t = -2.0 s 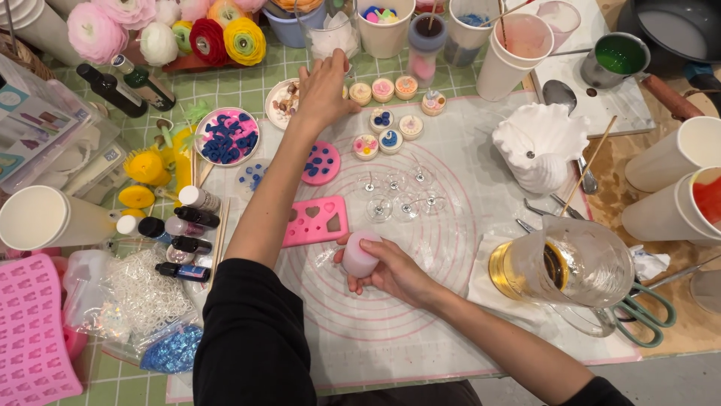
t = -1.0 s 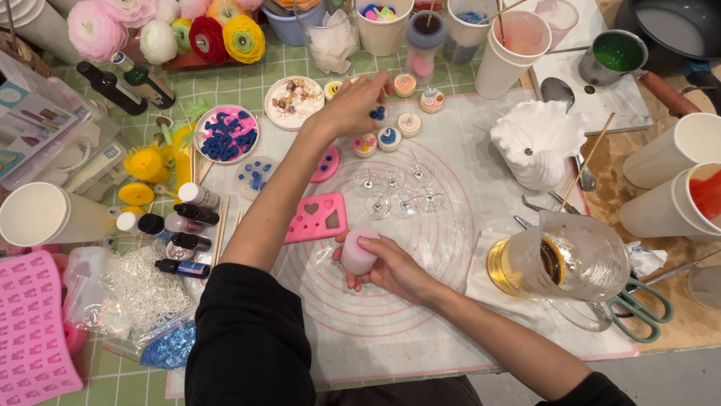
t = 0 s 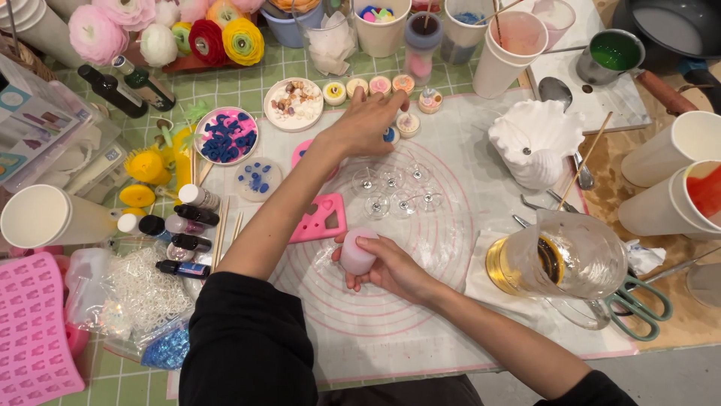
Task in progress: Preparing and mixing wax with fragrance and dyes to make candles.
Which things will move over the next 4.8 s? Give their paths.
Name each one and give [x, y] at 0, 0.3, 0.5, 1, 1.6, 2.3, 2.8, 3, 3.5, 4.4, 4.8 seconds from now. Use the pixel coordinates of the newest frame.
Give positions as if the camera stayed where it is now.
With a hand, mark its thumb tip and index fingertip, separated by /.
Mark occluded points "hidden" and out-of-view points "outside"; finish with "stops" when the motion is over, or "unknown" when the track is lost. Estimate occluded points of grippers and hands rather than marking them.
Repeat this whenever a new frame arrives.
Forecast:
tealight with large blue heart: [390, 134] [385, 110] [388, 110] [386, 112] [385, 108] hidden hidden hidden hidden [379, 106] [379, 106]
plain cream tealight: [408, 124] [408, 124] [408, 124] [408, 124] [408, 124] [408, 122] [409, 108] [411, 106] [408, 105] stops
tealight with pastel orange and purple decorations: [429, 100] [429, 100] [429, 100] [429, 100] [429, 100] [429, 100] [429, 100] [429, 100] [436, 98] [338, 115] [338, 112]
left hand: [386, 147]/[402, 107] [375, 119]/[398, 78] [377, 119]/[400, 80] [375, 121]/[398, 90] [391, 122]/[398, 81] [391, 126]/[414, 84] [402, 120]/[421, 80] [402, 117]/[421, 77] [433, 107]/[446, 65] [338, 123]/[342, 77] [341, 123]/[342, 81]

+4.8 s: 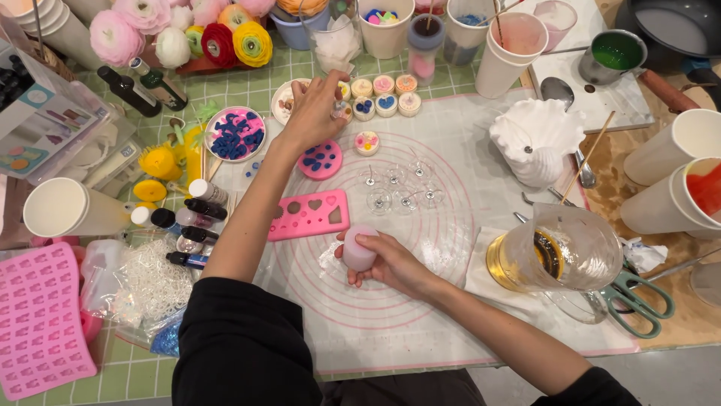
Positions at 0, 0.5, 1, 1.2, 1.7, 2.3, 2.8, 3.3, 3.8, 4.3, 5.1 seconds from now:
translucent cylindrical silicone mold: [359, 248] [359, 247] [356, 247] [356, 247] [356, 244] [369, 226] [375, 222] [315, 193] [324, 200] [327, 196] [323, 193]
tealight with pink and yellow hearts: [366, 142] [367, 142] [389, 119] [430, 95] [437, 92] [425, 87] stops
left hand: [345, 122]/[346, 81] [365, 157]/[379, 109] [389, 126]/[404, 90] [424, 99]/[444, 72] [427, 92]/[450, 69] [329, 181]/[326, 159] [371, 246]/[367, 203] [296, 195]/[297, 175] [307, 202]/[306, 179] [306, 198]/[307, 174] [325, 210]/[310, 175]
right hand: [362, 235]/[341, 240] [362, 235]/[340, 239] [357, 236]/[337, 240] [358, 236]/[338, 239] [358, 233]/[334, 233] [378, 228]/[364, 202] [392, 233]/[387, 186] [401, 235]/[393, 238] [624, 333]/[615, 322] outside [329, 202]/[326, 166]

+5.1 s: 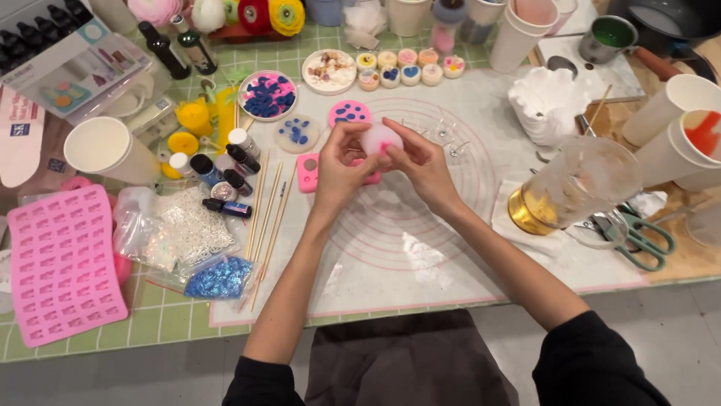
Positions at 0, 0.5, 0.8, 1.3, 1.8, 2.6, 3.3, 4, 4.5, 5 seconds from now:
translucent cylindrical silicone mold: [382, 142] [389, 149] [389, 152] [392, 161] [391, 163] [393, 177] [393, 177] [395, 173] [393, 170] [382, 165]
left hand: [385, 157]/[370, 127] [379, 150]/[375, 132] [377, 150]/[377, 130] [377, 155]/[384, 139] [382, 177]/[385, 136] [377, 175]/[390, 157] [380, 170]/[391, 154] [387, 164]/[388, 152] [385, 168]/[384, 148] [365, 150]/[378, 152]
right hand: [389, 149]/[385, 120] [402, 151]/[392, 129] [404, 154]/[392, 135] [406, 162]/[397, 140] [405, 169]/[395, 139] [410, 181]/[396, 160] [404, 173]/[392, 158] [412, 171]/[393, 151] [415, 174]/[394, 146] [407, 188]/[406, 139]

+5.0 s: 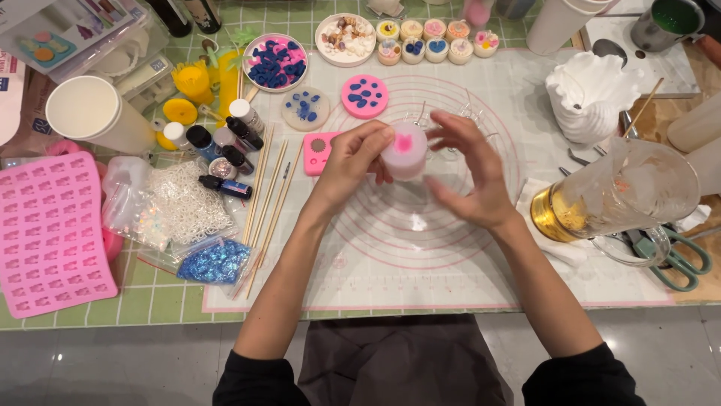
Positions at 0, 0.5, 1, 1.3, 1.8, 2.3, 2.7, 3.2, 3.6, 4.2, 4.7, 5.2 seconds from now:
translucent cylindrical silicone mold: [404, 151] [416, 146] [416, 143] [414, 141] [411, 159] [400, 162] [382, 170] [378, 171] [380, 171] [374, 171] [378, 154] [378, 154]
left hand: [387, 133]/[400, 135] [409, 163]/[407, 104] [411, 173]/[413, 117] [410, 164]/[404, 122] [409, 181]/[395, 149] [401, 183]/[383, 163] [383, 194]/[366, 172] [378, 184]/[365, 171] [376, 180]/[361, 174] [373, 177]/[358, 174] [374, 145]/[366, 163] [377, 148]/[366, 165]
right hand: [430, 180]/[436, 125] [420, 180]/[428, 118] [419, 173]/[428, 122] [419, 168]/[430, 128] [414, 189]/[424, 153] [403, 187]/[411, 170] [389, 196]/[393, 178] [385, 187]/[390, 178] [386, 181]/[395, 179] [383, 176]/[389, 178] [388, 150]/[385, 161] [387, 153]/[386, 165]

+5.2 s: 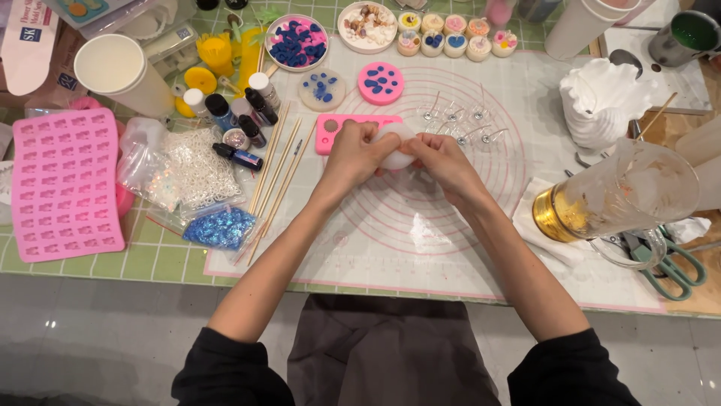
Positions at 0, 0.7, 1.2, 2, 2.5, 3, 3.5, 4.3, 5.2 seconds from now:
translucent cylindrical silicone mold: [394, 147] [409, 126] [333, 151] [325, 178] [325, 178] [325, 178] [325, 178] hidden [331, 177]
small pink wax bear: hidden [402, 153] [402, 153] [411, 161] [425, 137] [427, 136] [436, 82] [427, 49] [427, 53]
left hand: [397, 138]/[383, 155] [411, 105]/[389, 127] [362, 178]/[332, 130] [401, 187]/[392, 161] [424, 162]/[414, 145] [411, 141]/[406, 102] [436, 78]/[445, 36] [424, 48]/[427, 26] [339, 200]/[338, 156]
right hand: [405, 145]/[402, 157] [423, 111]/[414, 127] [434, 153]/[431, 137] [419, 166]/[416, 155] [434, 144]/[419, 145] [429, 146]/[422, 134] [443, 130]/[423, 125] [419, 150]/[406, 152] [416, 156]/[406, 154]

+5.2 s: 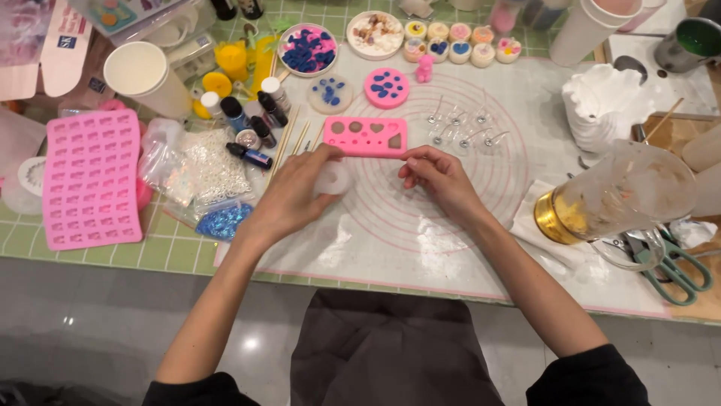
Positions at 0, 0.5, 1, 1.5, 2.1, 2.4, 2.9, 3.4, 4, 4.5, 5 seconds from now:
translucent cylindrical silicone mold: [331, 178] [410, 168] [424, 168] [414, 179] [522, 39] [548, 38] [566, 67] [533, 91] stops
small pink wax bear: [424, 69] [424, 69] [424, 69] [424, 69] [424, 69] [424, 69] [424, 69] [424, 69] [434, 60] outside outside
left hand: [337, 200]/[337, 158] [393, 187]/[420, 147] [417, 193]/[426, 143] [419, 197]/[411, 154] [526, 60]/[520, 18] [547, 66]/[544, 21] [572, 93]/[567, 48] [528, 82]/[521, 48] [424, 59]/[431, 51] outside outside
right hand: [414, 162]/[404, 159] [434, 153]/[407, 142] [443, 153]/[422, 142] [443, 154]/[423, 149] [424, 160]/[408, 162] [425, 171]/[416, 157] [526, 220]/[523, 205] [712, 254]/[705, 249] [464, 198]/[462, 187] [442, 69]/[432, 67] outside

